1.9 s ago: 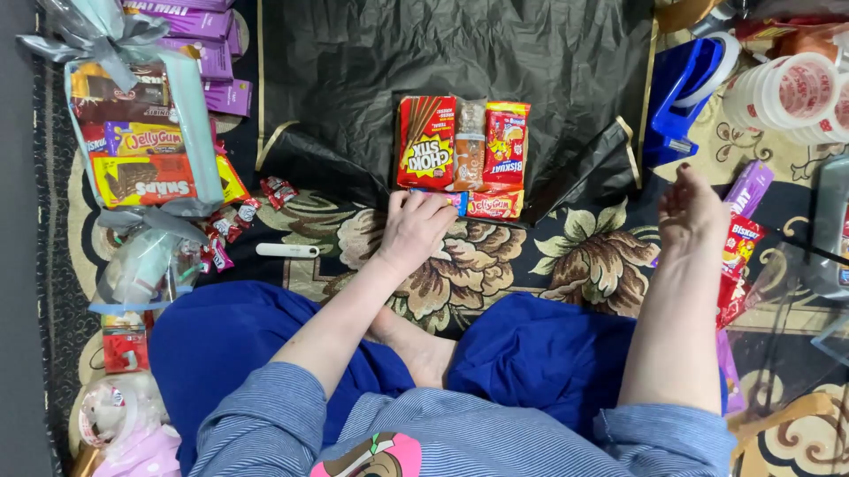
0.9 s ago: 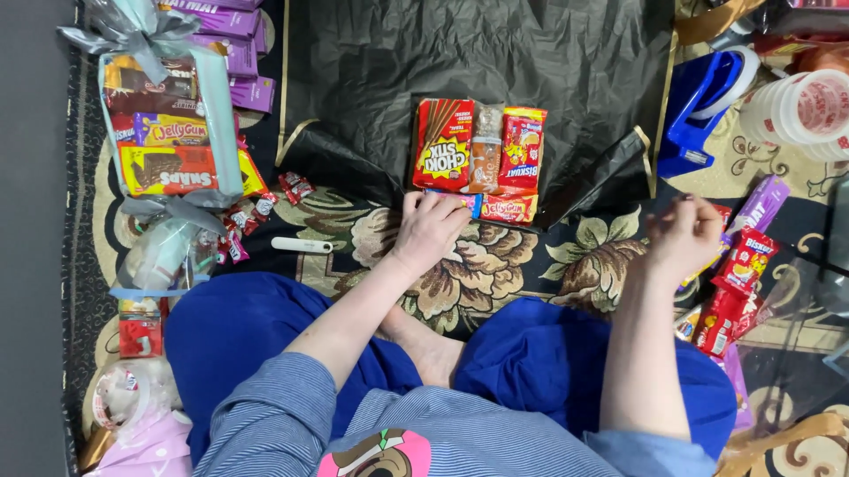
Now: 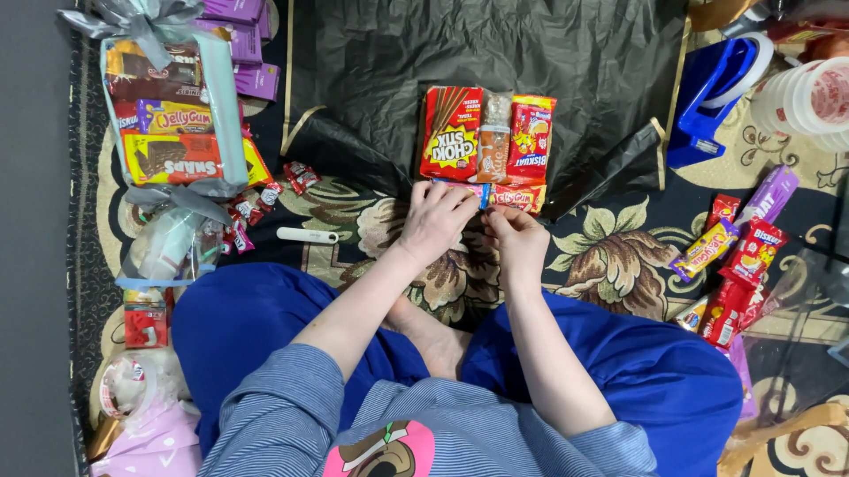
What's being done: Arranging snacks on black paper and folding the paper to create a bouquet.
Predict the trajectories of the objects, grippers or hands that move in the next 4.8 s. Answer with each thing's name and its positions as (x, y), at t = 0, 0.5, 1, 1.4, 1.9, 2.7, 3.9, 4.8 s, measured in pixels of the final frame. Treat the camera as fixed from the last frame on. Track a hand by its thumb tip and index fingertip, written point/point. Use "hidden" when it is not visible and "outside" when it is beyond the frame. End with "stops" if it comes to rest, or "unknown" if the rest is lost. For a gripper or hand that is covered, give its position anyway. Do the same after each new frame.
black wrapping paper with gold edge: (484, 80) (484, 80) (484, 80) (484, 80) (484, 80) (484, 80) (484, 80) (491, 133)
bundle of snack packets: (487, 150) (486, 149) (485, 149) (485, 150) (484, 150) (484, 151) (489, 154) (483, 203)
left hand: (477, 206)/(477, 200) (471, 202)/(489, 190) (470, 202)/(487, 187) (473, 206)/(485, 190) (473, 212)/(482, 198) (452, 208)/(451, 199) (413, 216)/(410, 226) (449, 228)/(446, 198)
right hand: (491, 214)/(492, 211) (491, 216)/(490, 210) (489, 220)/(497, 219) (485, 220)/(493, 214) (483, 219)/(486, 195) (485, 221)/(488, 207) (560, 196)/(564, 173) (494, 221)/(507, 178)

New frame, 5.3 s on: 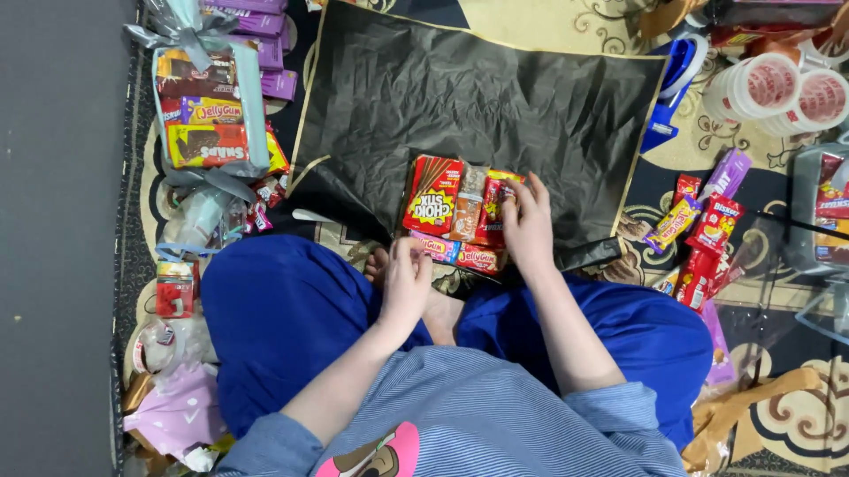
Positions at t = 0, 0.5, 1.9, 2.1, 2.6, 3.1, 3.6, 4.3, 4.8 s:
black wrapping paper with gold edge: (471, 148) (476, 141) (480, 180) (458, 185) (491, 196) (462, 181) (460, 191) (459, 194) (462, 164)
bundle of snack packets: (464, 215) (446, 203) (440, 162) (455, 138) (458, 136) (470, 124) (464, 128) stops
left hand: (427, 260)/(424, 250) (430, 238)/(393, 227) (406, 159)/(396, 123) (418, 116)/(433, 77) (406, 234)/(392, 190) (375, 178)/(373, 136) (333, 285)/(334, 246) (288, 240)/(303, 234) (304, 212)/(301, 215)
right hand: (507, 202)/(505, 179) (517, 189)/(518, 182) (549, 255)/(559, 248) (480, 278)/(483, 276) (609, 180)/(601, 158) (519, 283)/(531, 256) (553, 291)/(563, 252) (614, 267)/(613, 259) (616, 251)/(622, 247)

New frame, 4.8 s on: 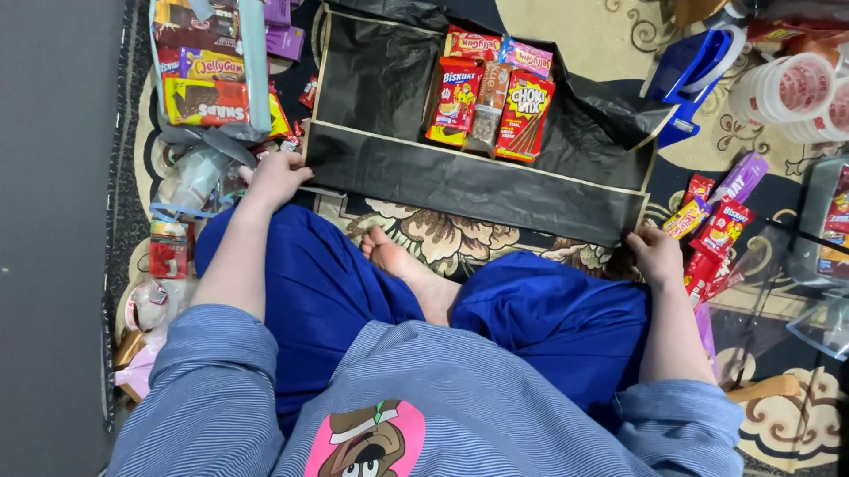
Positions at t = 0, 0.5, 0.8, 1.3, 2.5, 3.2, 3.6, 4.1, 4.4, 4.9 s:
left hand: (312, 171)/(308, 174) (304, 159)/(296, 161) (306, 153)/(299, 162) (305, 149)/(303, 154) (429, 190)/(435, 175) (424, 193)/(431, 155) (425, 195)/(435, 156) (411, 194)/(420, 153) (351, 167)/(341, 120) (363, 180)/(376, 162)
right hand: (626, 240)/(631, 237) (646, 231)/(650, 236) (681, 210)/(648, 224) (636, 226)/(641, 222) (572, 210)/(573, 194) (460, 208)/(467, 173) (563, 195)/(588, 172) (533, 213)/(557, 188) (537, 213)/(560, 189) (564, 248)/(557, 212)

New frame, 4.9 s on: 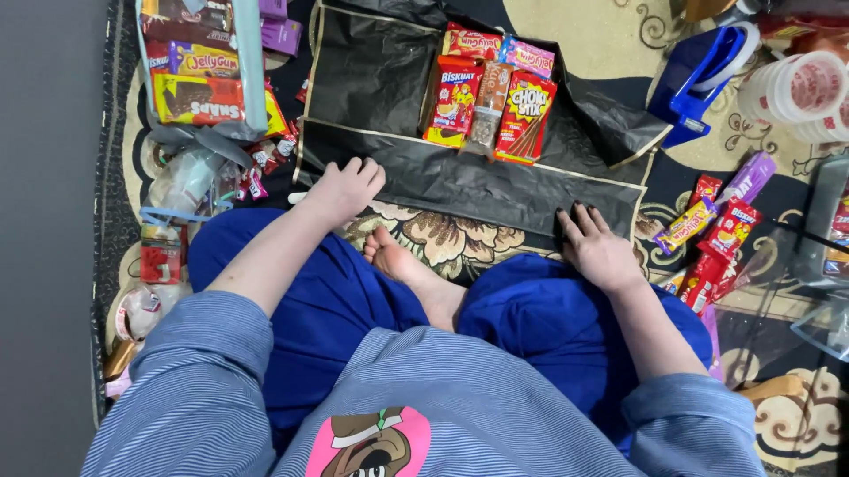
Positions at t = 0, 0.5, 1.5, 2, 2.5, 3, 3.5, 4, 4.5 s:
black wrapping paper with gold edge: (478, 125) (484, 120) (484, 117) (483, 118) (485, 116) (486, 117) (485, 116) (487, 120) (486, 106)
left hand: (365, 181)/(378, 164) (317, 176)/(332, 171) (321, 150)/(321, 149) (326, 152)/(317, 146) (362, 176)/(362, 158) (365, 172)/(362, 157) (369, 182)/(370, 177) (373, 166)/(366, 160) (465, 183)/(434, 179)
right hand: (569, 250)/(563, 213) (615, 246)/(604, 223) (623, 217)/(628, 211) (620, 215)/(629, 214) (609, 221)/(611, 211) (587, 226)/(603, 207) (590, 233)/(592, 223) (590, 224)/(605, 219) (542, 202)/(569, 203)

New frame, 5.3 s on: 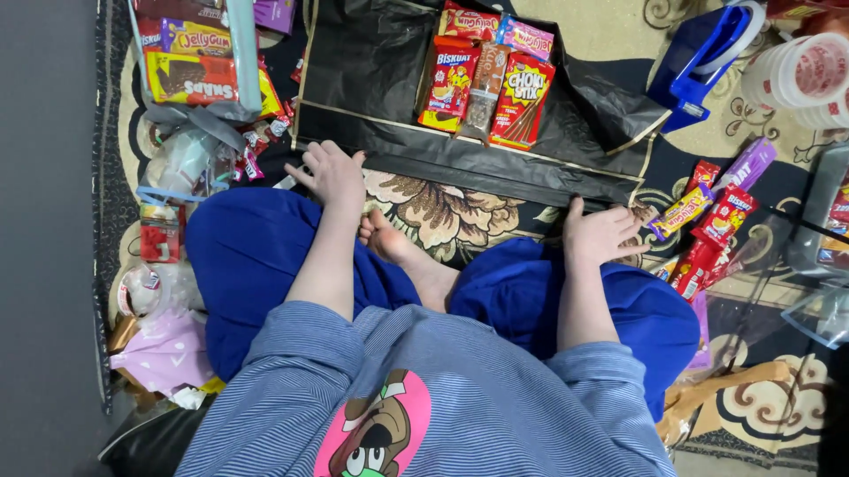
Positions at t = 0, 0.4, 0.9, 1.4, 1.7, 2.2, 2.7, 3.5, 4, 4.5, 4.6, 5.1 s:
black wrapping paper with gold edge: (478, 95) (469, 99) (471, 97) (468, 91) (468, 73) (461, 75) (457, 71) stops
left hand: (364, 158)/(330, 151) (378, 157)/(370, 163) (368, 161)/(361, 157) (384, 153)/(381, 153) (391, 149)/(386, 144) (392, 126)/(387, 125) (397, 127)/(395, 126) (397, 118)/(392, 123) (398, 114)/(406, 114) (404, 114)/(408, 118) (406, 119)/(407, 118) (427, 119)/(426, 118)
right hand: (576, 200)/(616, 207) (576, 210)/(577, 198) (580, 213)/(579, 204) (565, 197)/(562, 193) (555, 192)/(556, 180) (544, 177)/(551, 173) (510, 166)/(511, 150) (505, 152)/(505, 153) (497, 143)/(497, 144) (482, 135)/(480, 133) stops

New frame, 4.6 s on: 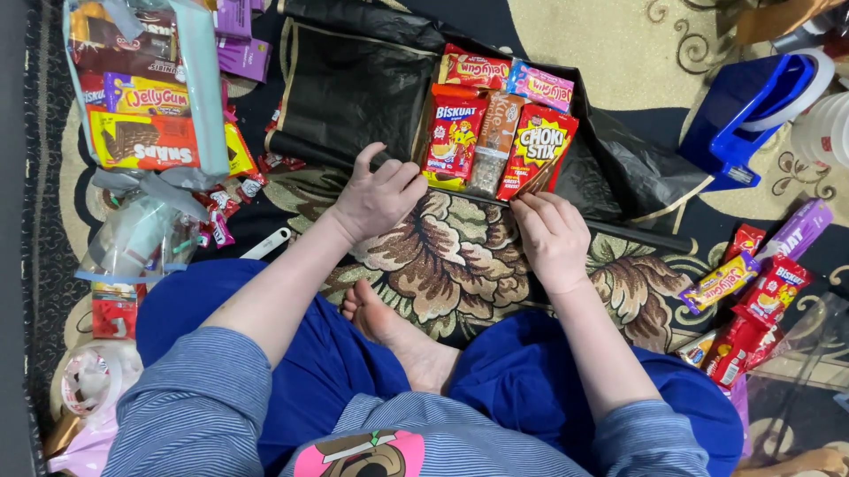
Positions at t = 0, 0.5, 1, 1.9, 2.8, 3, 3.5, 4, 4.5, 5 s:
left hand: (420, 181)/(420, 178) (446, 185)/(444, 182) (452, 188)/(454, 175) (447, 179)/(450, 176) (476, 179)/(482, 177) (476, 180)/(481, 178) (470, 188)/(478, 177) (422, 165)/(423, 163) (474, 176)/(479, 181) (476, 182)/(484, 180)
right hand: (514, 201)/(510, 204) (517, 201)/(512, 206) (518, 200)/(512, 203) (516, 195)/(515, 193) (515, 197)/(515, 194) (508, 199)/(516, 188) (494, 188)/(491, 187) (486, 185)/(486, 191) (492, 202)/(499, 183) (763, 164)/(761, 168)

